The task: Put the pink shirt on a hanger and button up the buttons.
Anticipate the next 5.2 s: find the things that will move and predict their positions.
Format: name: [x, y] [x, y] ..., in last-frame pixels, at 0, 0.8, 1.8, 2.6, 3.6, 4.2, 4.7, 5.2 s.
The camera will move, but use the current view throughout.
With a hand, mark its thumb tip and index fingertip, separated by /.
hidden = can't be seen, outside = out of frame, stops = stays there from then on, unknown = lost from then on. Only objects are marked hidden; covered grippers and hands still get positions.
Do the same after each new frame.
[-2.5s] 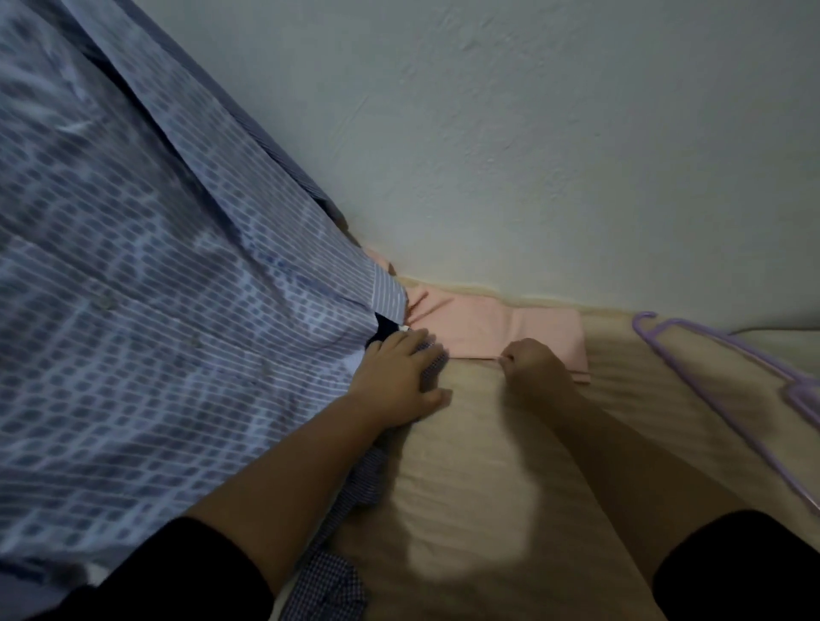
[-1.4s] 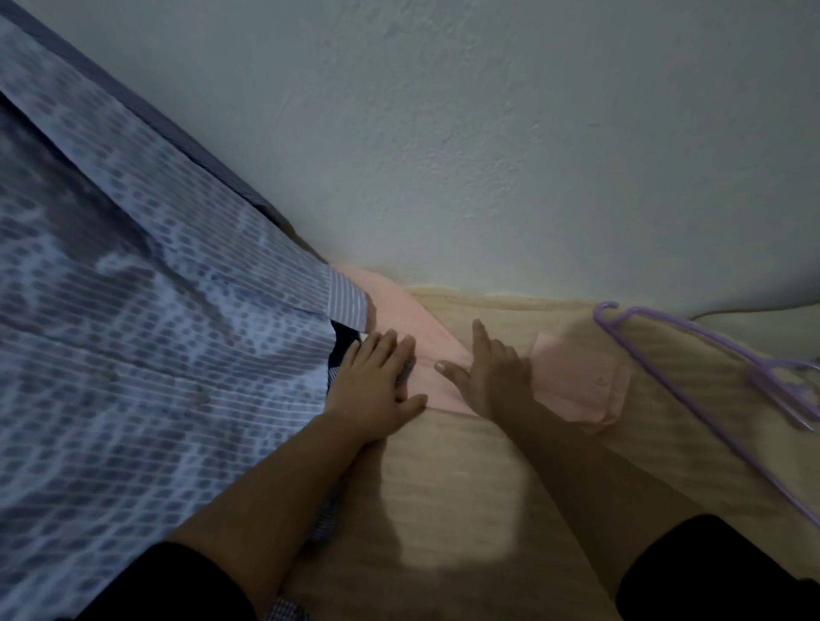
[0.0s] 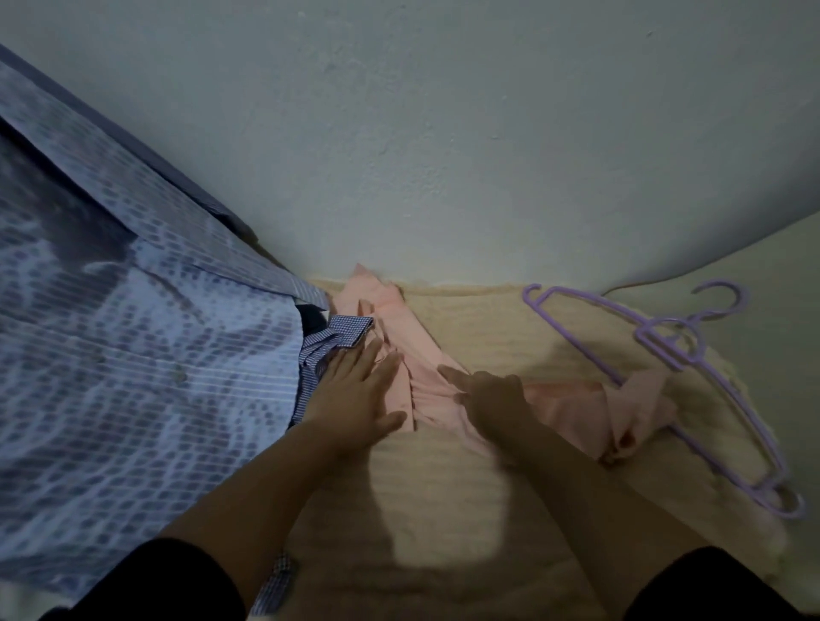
pink button-up shirt: [429, 378] [480, 397] [465, 402] [516, 372] hidden hidden hidden hidden
left hand: [408, 408]/[400, 341] [457, 370]/[443, 313] [457, 374]/[438, 316] [483, 273]/[506, 265] unknown
right hand: [456, 382]/[440, 354] [515, 362]/[522, 342] [485, 339]/[476, 305] [558, 226]/[537, 202] unknown

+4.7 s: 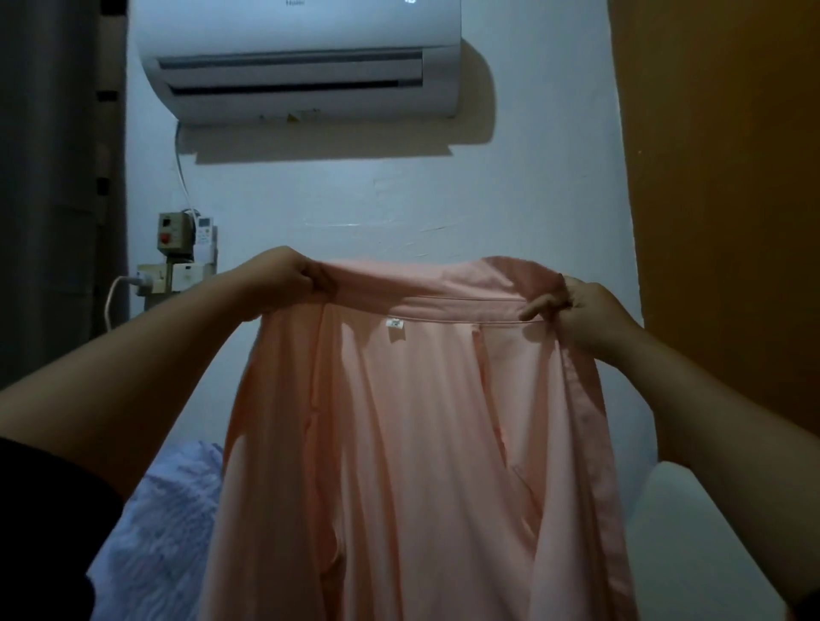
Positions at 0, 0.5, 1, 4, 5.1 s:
pink button-up shirt: [423, 455] [415, 484] outside outside outside
purple plastic hanger: [600, 385] hidden hidden outside outside
left hand: [320, 290]/[334, 286] [315, 360]/[342, 323] [348, 610]/[381, 564] outside outside
right hand: [564, 310]/[520, 311] [535, 359]/[514, 322] [535, 611]/[523, 566] outside outside

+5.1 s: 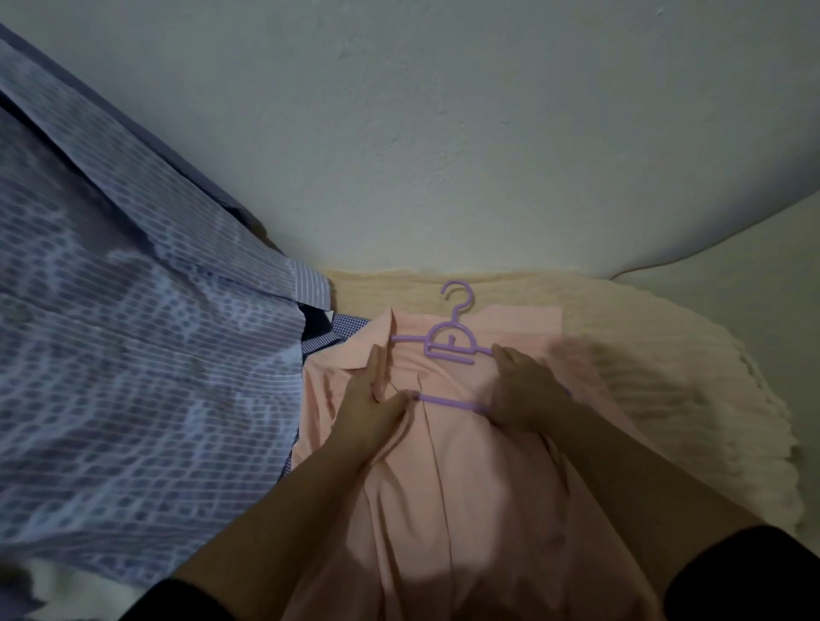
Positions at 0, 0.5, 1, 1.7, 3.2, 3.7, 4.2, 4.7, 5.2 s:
pink button-up shirt: [455, 480] [458, 472] [472, 462] [482, 462] [448, 428] [436, 452] [441, 467] [434, 461] [440, 459]
purple plastic hanger: [448, 356] [451, 353] [454, 350] [447, 342] [437, 318] [432, 334] stops
left hand: [410, 390]/[376, 342] [433, 396]/[410, 319] [445, 403]/[423, 330] [425, 398]/[408, 352] [429, 368]/[411, 314] [381, 401]/[372, 387] [420, 418]/[410, 400] [391, 382]/[399, 363] [416, 391]/[425, 378]
right hand: [474, 403]/[494, 337] [482, 407]/[496, 336] [547, 355]/[540, 334] [574, 308]/[569, 288] [484, 351]/[476, 331] [493, 413]/[517, 355] [462, 427]/[475, 392] [456, 382]/[445, 371] [454, 389]/[446, 378]

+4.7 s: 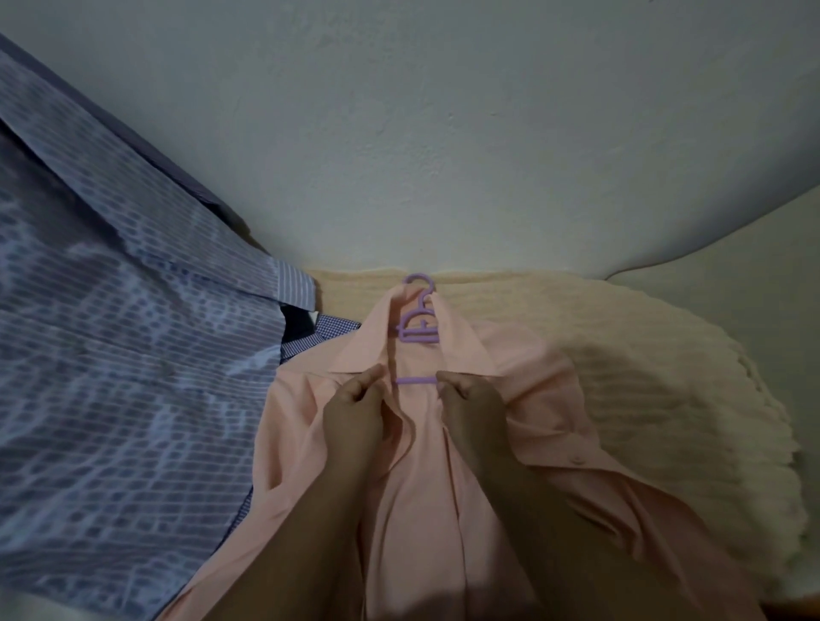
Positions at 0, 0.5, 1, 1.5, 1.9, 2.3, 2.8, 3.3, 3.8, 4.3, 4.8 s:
pink button-up shirt: [420, 467] [426, 465] [430, 461] [430, 462] [431, 463] [426, 463] [425, 464] [426, 475] [432, 495] stops
left hand: [376, 385]/[384, 364] [402, 394]/[412, 380] [418, 387]/[426, 371] [421, 381]/[422, 362] [414, 383]/[421, 365] [421, 382]/[419, 369] [422, 383]/[423, 366] [411, 401]/[409, 389] [411, 428]/[410, 421] [425, 428]/[413, 419] [417, 416]/[406, 409]
right hand: [444, 384]/[433, 373] [442, 392]/[434, 380] [437, 376]/[445, 353] [438, 373]/[446, 351] [435, 375]/[443, 366] [425, 392]/[441, 374] [439, 374]/[455, 366] [457, 393]/[462, 384] [449, 431]/[448, 435] [439, 423]/[430, 415] [440, 424]/[428, 419]

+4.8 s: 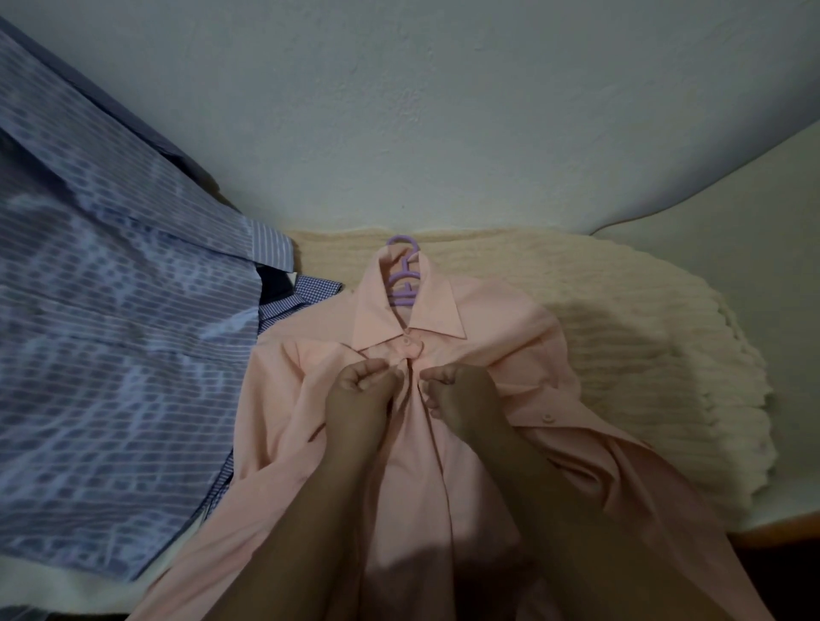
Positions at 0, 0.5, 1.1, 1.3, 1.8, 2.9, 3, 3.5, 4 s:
pink button-up shirt: [413, 448] [417, 446] [415, 438] [415, 439] [422, 455] [427, 484] [425, 486] [420, 485] [423, 495]
left hand: [401, 372]/[390, 366] [402, 373]/[400, 370] [413, 382]/[398, 363] [413, 374]/[408, 364] [396, 430]/[388, 391] [407, 441]/[398, 411] [404, 441]/[397, 410] [406, 430]/[384, 404] [416, 429]/[401, 401]
right hand: [424, 380]/[413, 376] [424, 379]/[414, 375] [423, 370]/[418, 373] [427, 370]/[419, 364] [481, 420]/[468, 392] [451, 438]/[457, 421] [445, 421]/[442, 408] [448, 423]/[440, 405] [438, 422]/[443, 394]

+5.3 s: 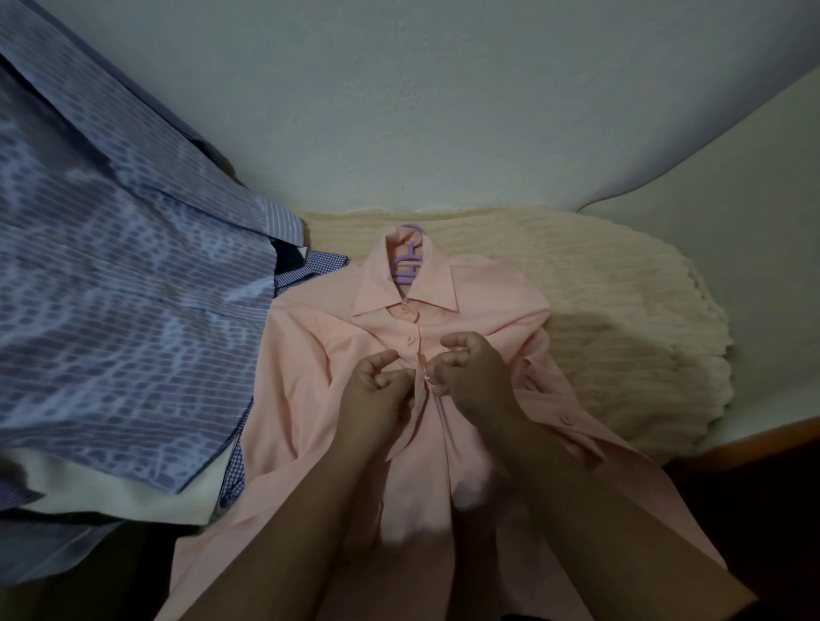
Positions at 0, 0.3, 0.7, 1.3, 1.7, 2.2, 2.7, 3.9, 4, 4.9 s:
pink button-up shirt: [423, 429] [423, 425] [423, 426] [422, 426] [421, 424] [421, 376] [421, 372] [468, 260] [448, 258] [424, 322]
purple plastic hanger: [406, 273] [406, 273] [406, 273] [406, 273] [406, 273] [406, 275] [413, 274] outside [460, 24] [424, 208]
left hand: [408, 375]/[402, 353] [416, 378]/[403, 347] [420, 383]/[404, 352] [423, 375]/[405, 350] [412, 369]/[407, 355] [380, 305]/[360, 258] [378, 322]/[363, 253] [391, 108]/outside [387, 133]/outside [395, 255]/[365, 201]
right hand: [435, 366]/[438, 343] [436, 366]/[420, 333] [428, 371]/[416, 337] [435, 366]/[432, 337] [436, 363]/[425, 343] [435, 298]/[440, 261] [448, 320]/[446, 255] [572, 80]/outside [537, 107]/outside [474, 268]/[476, 209]

